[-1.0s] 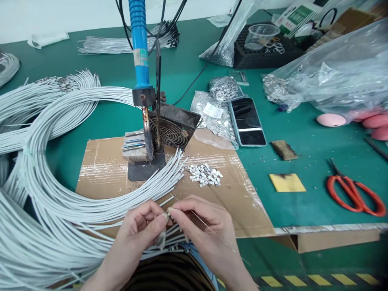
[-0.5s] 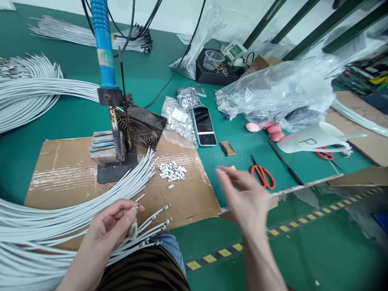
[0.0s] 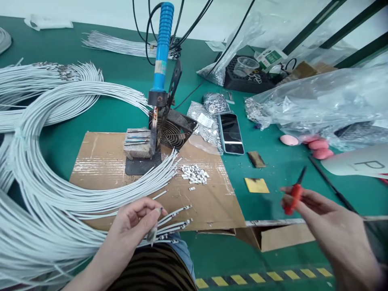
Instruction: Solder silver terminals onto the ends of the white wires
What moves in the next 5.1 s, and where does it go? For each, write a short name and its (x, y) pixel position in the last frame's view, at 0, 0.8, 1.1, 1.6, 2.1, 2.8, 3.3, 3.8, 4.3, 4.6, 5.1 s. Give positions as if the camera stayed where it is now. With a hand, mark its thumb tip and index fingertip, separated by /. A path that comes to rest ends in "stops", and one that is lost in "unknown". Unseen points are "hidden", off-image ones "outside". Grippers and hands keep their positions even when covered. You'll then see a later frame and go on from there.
red-handled scissors: (295, 195) (191, 242) (190, 240) (238, 211) (291, 185) stops
thin solder wire: hidden (219, 260) (219, 259) hidden hidden (198, 226) (202, 222) (210, 227) (196, 242) (195, 248) (225, 229)
white wire: (147, 218) (146, 223) (146, 223) (146, 222) (145, 216) (145, 214) (146, 219) (145, 222) (147, 217) (146, 215) (141, 203)
left hand: (163, 205)/(166, 216) (163, 212)/(165, 220) (163, 211)/(164, 219) (165, 208)/(165, 218) (164, 204)/(157, 220) (158, 204)/(151, 221) (162, 210)/(153, 226) (164, 213)/(155, 229) (162, 202)/(155, 225) (163, 200)/(157, 211) (161, 191)/(152, 199)
right hand: (272, 191)/(270, 191) (175, 223)/(197, 243) (180, 223)/(195, 241) (220, 188)/(235, 212) unknown

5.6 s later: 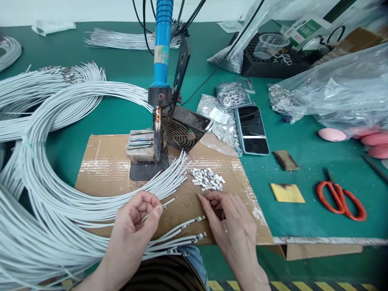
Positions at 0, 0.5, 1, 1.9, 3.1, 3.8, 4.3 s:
thin solder wire: (236, 251) (257, 256) (214, 231) (207, 234) (221, 233) (217, 234) (194, 203)
white wire: (145, 217) (145, 213) (145, 215) (148, 216) (148, 219) (149, 215) (146, 204)
small silver terminal: (199, 195) (201, 201) (181, 209) (167, 217) (177, 208) (170, 207) (169, 195)
left hand: (161, 202)/(158, 211) (165, 203)/(157, 206) (167, 204)/(159, 209) (168, 206)/(162, 212) (170, 211)/(162, 215) (170, 209)/(163, 215) (163, 197)/(159, 203)
right hand: (202, 195)/(205, 200) (205, 198)/(206, 202) (185, 209)/(181, 210) (167, 212)/(163, 207) (178, 203)/(176, 206) (171, 204)/(167, 200) (200, 196)/(189, 196)

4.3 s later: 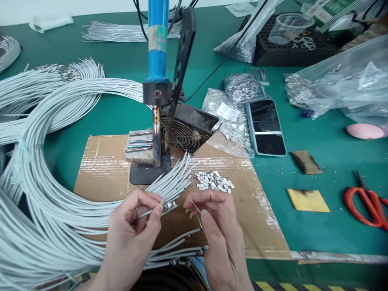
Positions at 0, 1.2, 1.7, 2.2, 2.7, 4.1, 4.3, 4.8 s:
thin solder wire: (199, 213) (195, 203) (196, 203) (195, 202) (196, 205) (196, 207) stops
white wire: (145, 213) (136, 181) stops
small silver terminal: (170, 205) (158, 171) stops
left hand: (163, 206)/(159, 213) (155, 172)/(153, 177) (153, 169)/(153, 175) (152, 169)/(153, 175) (153, 170)/(152, 175) (152, 172)/(154, 177) stops
right hand: (205, 206)/(193, 205) (171, 178)/(174, 191) (172, 177)/(175, 189) (171, 176)/(174, 189) (170, 176)/(173, 190) (169, 176)/(172, 188) stops

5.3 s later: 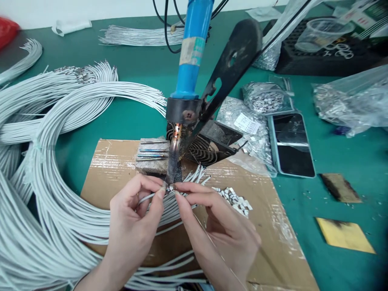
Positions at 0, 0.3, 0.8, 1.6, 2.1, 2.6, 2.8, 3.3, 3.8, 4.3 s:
thin solder wire: (211, 241) (212, 241) (337, 265) (271, 280) outside (304, 270) (311, 288) (251, 281) outside outside
white wire: (147, 197) (146, 200) (176, 265) (184, 268) (184, 268) (184, 268) (184, 268) (184, 268) hidden hidden
white wire: hidden hidden (168, 229) (167, 263) (161, 252) (180, 289) (157, 248) (151, 251) (153, 252) (158, 259)
small silver terminal: (170, 188) (170, 190) (198, 256) (204, 268) (204, 268) (204, 268) (204, 268) (204, 268) hidden hidden
small silver terminal: hidden hidden hidden hidden (231, 214) (239, 214) (235, 223) (195, 235) (177, 246) (179, 252)
left hand: (164, 190)/(165, 196) (164, 192)/(164, 198) (167, 256)/(180, 259) (184, 257)/(189, 270) (178, 237)/(187, 235) (189, 279)/outside (177, 232)/(171, 246) (179, 236)/(165, 243) (179, 240)/(166, 246) (184, 249)/(168, 252)
right hand: (181, 194)/(180, 205) (185, 196)/(186, 206) (338, 230)/(280, 219) (228, 213)/(221, 214) (235, 219)/(232, 218) (242, 217)/(235, 209) (231, 225)/(231, 219) (193, 231)/(198, 238) (179, 244)/(171, 243) (181, 249)/(173, 243)

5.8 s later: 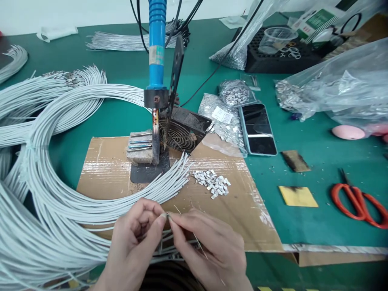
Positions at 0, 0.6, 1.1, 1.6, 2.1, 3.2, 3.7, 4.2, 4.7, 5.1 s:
thin solder wire: (200, 247) (231, 241) (214, 242) (208, 252) (224, 239) (226, 239) (219, 237) (209, 227) (193, 207) (200, 207)
white wire: (148, 226) (145, 225) (147, 225) (148, 224) (150, 225) (147, 223) (148, 219) (149, 213) (141, 195) (140, 189)
small silver terminal: (168, 216) (181, 215) (167, 217) (168, 215) (172, 217) (179, 211) (171, 210) (172, 206) (162, 186) (161, 179)
left hand: (169, 211)/(164, 225) (172, 212)/(160, 221) (162, 212)/(161, 219) (173, 211)/(162, 219) (169, 214)/(166, 221) (172, 216)/(163, 219) (172, 214)/(164, 219) (170, 207)/(163, 213) (159, 189)/(154, 193) (157, 184)/(152, 188)
right hand: (173, 220)/(162, 225) (181, 211)/(174, 208) (167, 213)/(162, 215) (169, 216)/(162, 215) (173, 211)/(167, 216) (180, 207)/(178, 208) (173, 206)/(169, 201) (178, 201)/(169, 198) (198, 188)/(191, 196) (192, 185)/(192, 203)

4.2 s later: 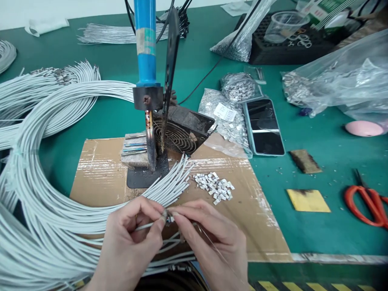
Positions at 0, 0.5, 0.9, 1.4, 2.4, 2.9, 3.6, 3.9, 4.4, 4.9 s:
thin solder wire: (212, 244) (194, 219) (201, 219) (194, 220) (195, 207) stops
white wire: (145, 226) (136, 205) (135, 199) (133, 194) (132, 186) stops
small silver terminal: (170, 217) (159, 194) (158, 187) (157, 180) (155, 176) stops
left hand: (168, 219)/(160, 226) (156, 197)/(150, 203) (153, 191)/(148, 197) (152, 184)/(149, 190) (152, 178)/(148, 181) stops
right hand: (177, 212)/(167, 209) (199, 196)/(191, 206) (192, 193)/(193, 214) (170, 191)/(172, 206) (168, 184)/(173, 198) (168, 182)/(172, 197) (168, 182)/(171, 196) (167, 181)/(171, 197) (166, 181)/(170, 196) (165, 181)/(169, 195)

